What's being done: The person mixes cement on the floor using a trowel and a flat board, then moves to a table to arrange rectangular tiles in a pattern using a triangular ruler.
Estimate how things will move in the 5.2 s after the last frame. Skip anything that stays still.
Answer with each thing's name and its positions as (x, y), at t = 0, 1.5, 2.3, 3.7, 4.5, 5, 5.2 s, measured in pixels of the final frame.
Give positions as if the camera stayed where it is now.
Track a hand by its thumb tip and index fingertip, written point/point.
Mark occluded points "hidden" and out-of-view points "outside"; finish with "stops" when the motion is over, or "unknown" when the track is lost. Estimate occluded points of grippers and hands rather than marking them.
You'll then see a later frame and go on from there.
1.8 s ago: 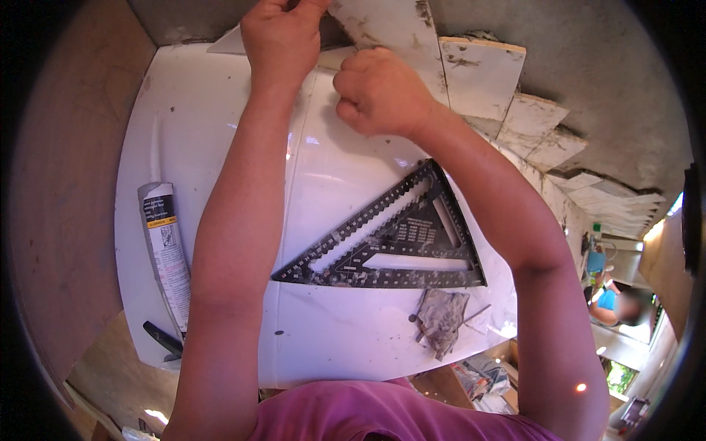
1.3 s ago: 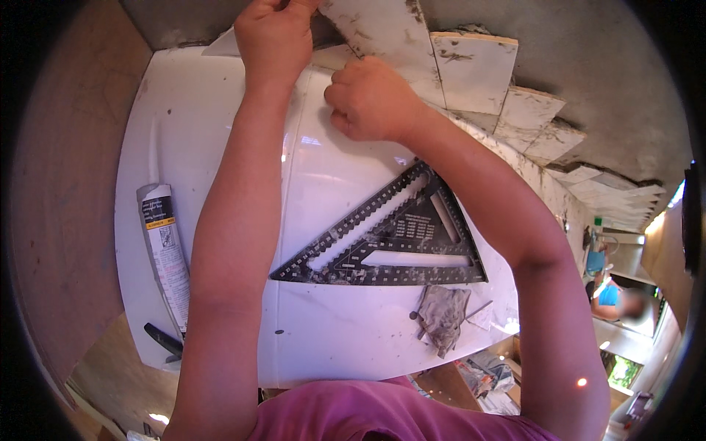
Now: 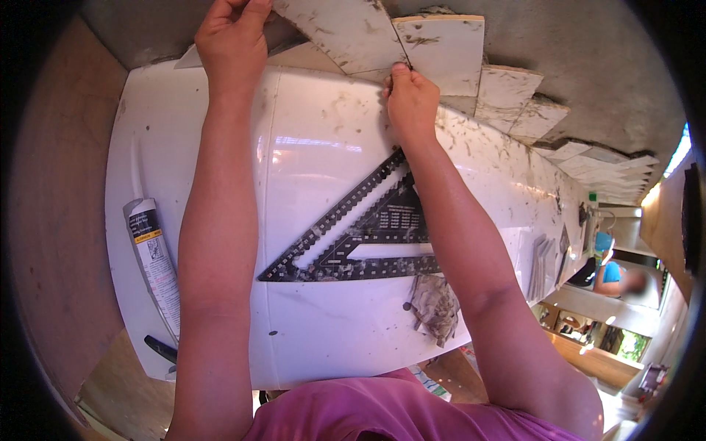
left hand: outside (273, 12)/(269, 9) (310, 43)/(296, 37) (282, 19)/(272, 20) (260, 2)/(259, 1) stops
right hand: (395, 63)/(386, 86) (409, 65)/(396, 81) (405, 70)/(391, 87) (400, 67)/(390, 85) stops

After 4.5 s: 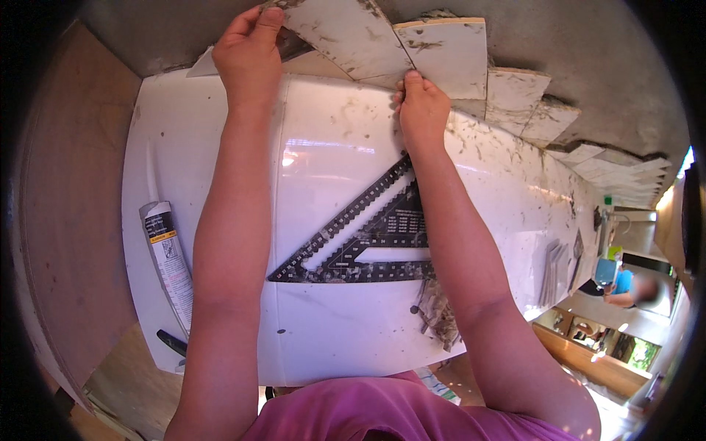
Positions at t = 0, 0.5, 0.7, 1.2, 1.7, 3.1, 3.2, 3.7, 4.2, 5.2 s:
right hand: (409, 71)/(398, 88) (410, 71)/(397, 91) (409, 71)/(396, 90) (409, 70)/(396, 89) (410, 70)/(398, 87) (410, 70)/(397, 88) (412, 70)/(400, 86) (394, 76)/(391, 97) (395, 73)/(393, 94) (369, 83)/(381, 99)

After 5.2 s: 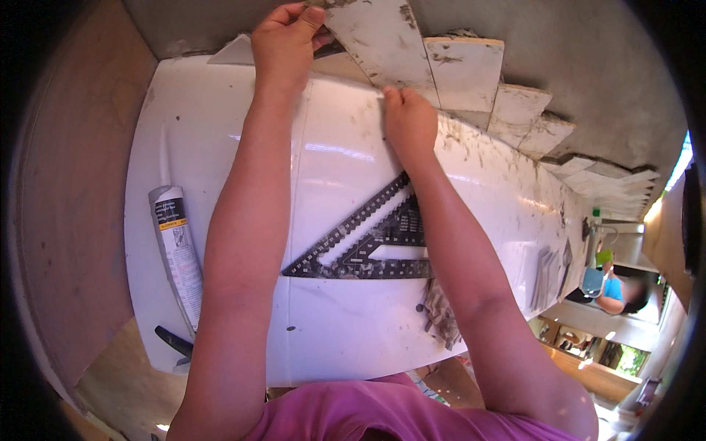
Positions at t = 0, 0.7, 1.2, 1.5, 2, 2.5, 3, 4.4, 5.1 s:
right hand: (387, 89)/(395, 105) (362, 129)/(375, 126) (374, 131)/(384, 123) (378, 126)/(386, 115) (372, 115)/(378, 108) (347, 129)/(355, 119) (359, 122)/(365, 114) (358, 158)/(366, 148) (427, 81)/(419, 108)

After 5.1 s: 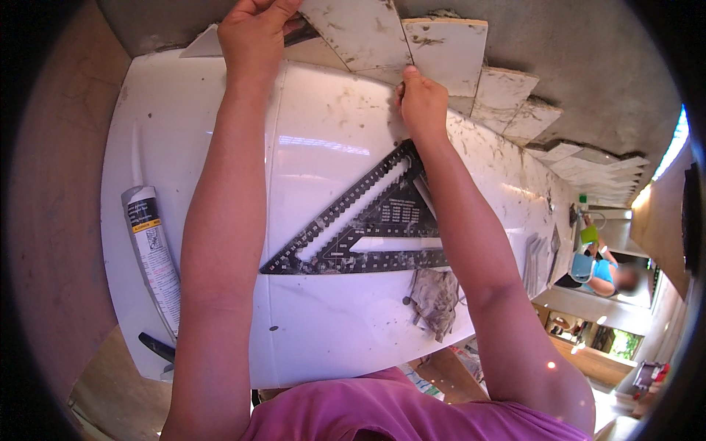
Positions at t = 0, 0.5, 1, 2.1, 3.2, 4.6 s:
left hand: outside/(288, 0) outside outside (317, 34)/(305, 31) (331, 50)/(298, 32) (306, 24)/(299, 25)
right hand: (406, 66)/(398, 94) (409, 67)/(402, 91) (411, 67)/(402, 91) (410, 68)/(401, 93) (408, 70)/(401, 96) (371, 60)/(364, 87)

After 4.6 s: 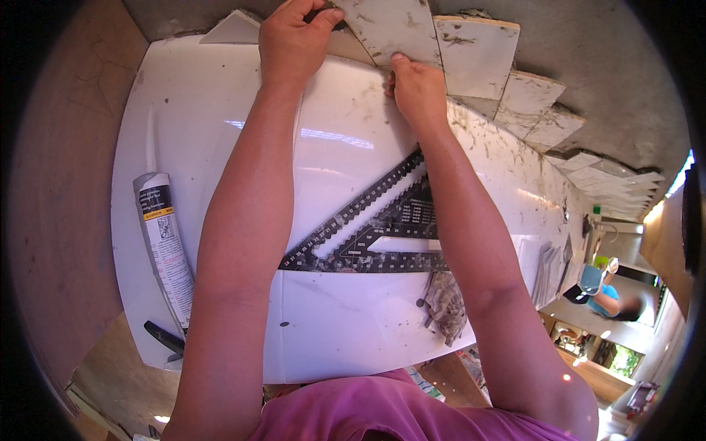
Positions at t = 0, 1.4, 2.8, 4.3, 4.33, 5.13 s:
left hand: (331, 15)/(324, 15) (335, 12)/(323, 10) (350, 34)/(313, 29) outside outside outside
right hand: (396, 55)/(388, 83) (362, 32)/(362, 55) (428, 62)/(420, 91) stops

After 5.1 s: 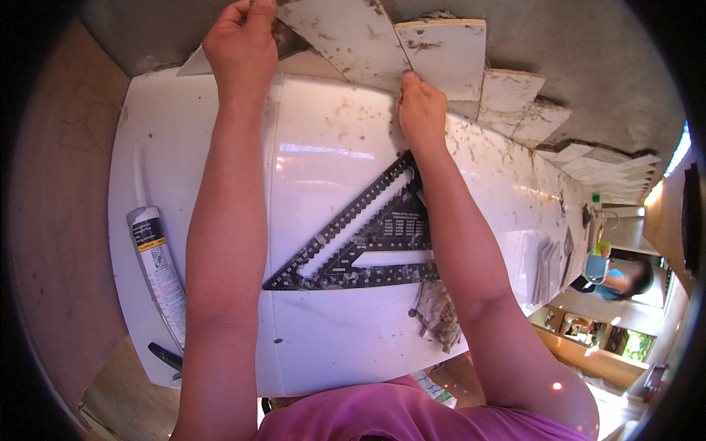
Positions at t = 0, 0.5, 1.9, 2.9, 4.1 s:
left hand: (262, 2)/(264, 6) (260, 1)/(263, 4) (255, 16)/(263, 27) (318, 60)/(291, 65) (283, 16)/(256, 5)
right hand: (406, 72)/(401, 102) (407, 71)/(399, 101) (432, 70)/(420, 96) (520, 187)/(507, 203) (370, 123)/(379, 118)

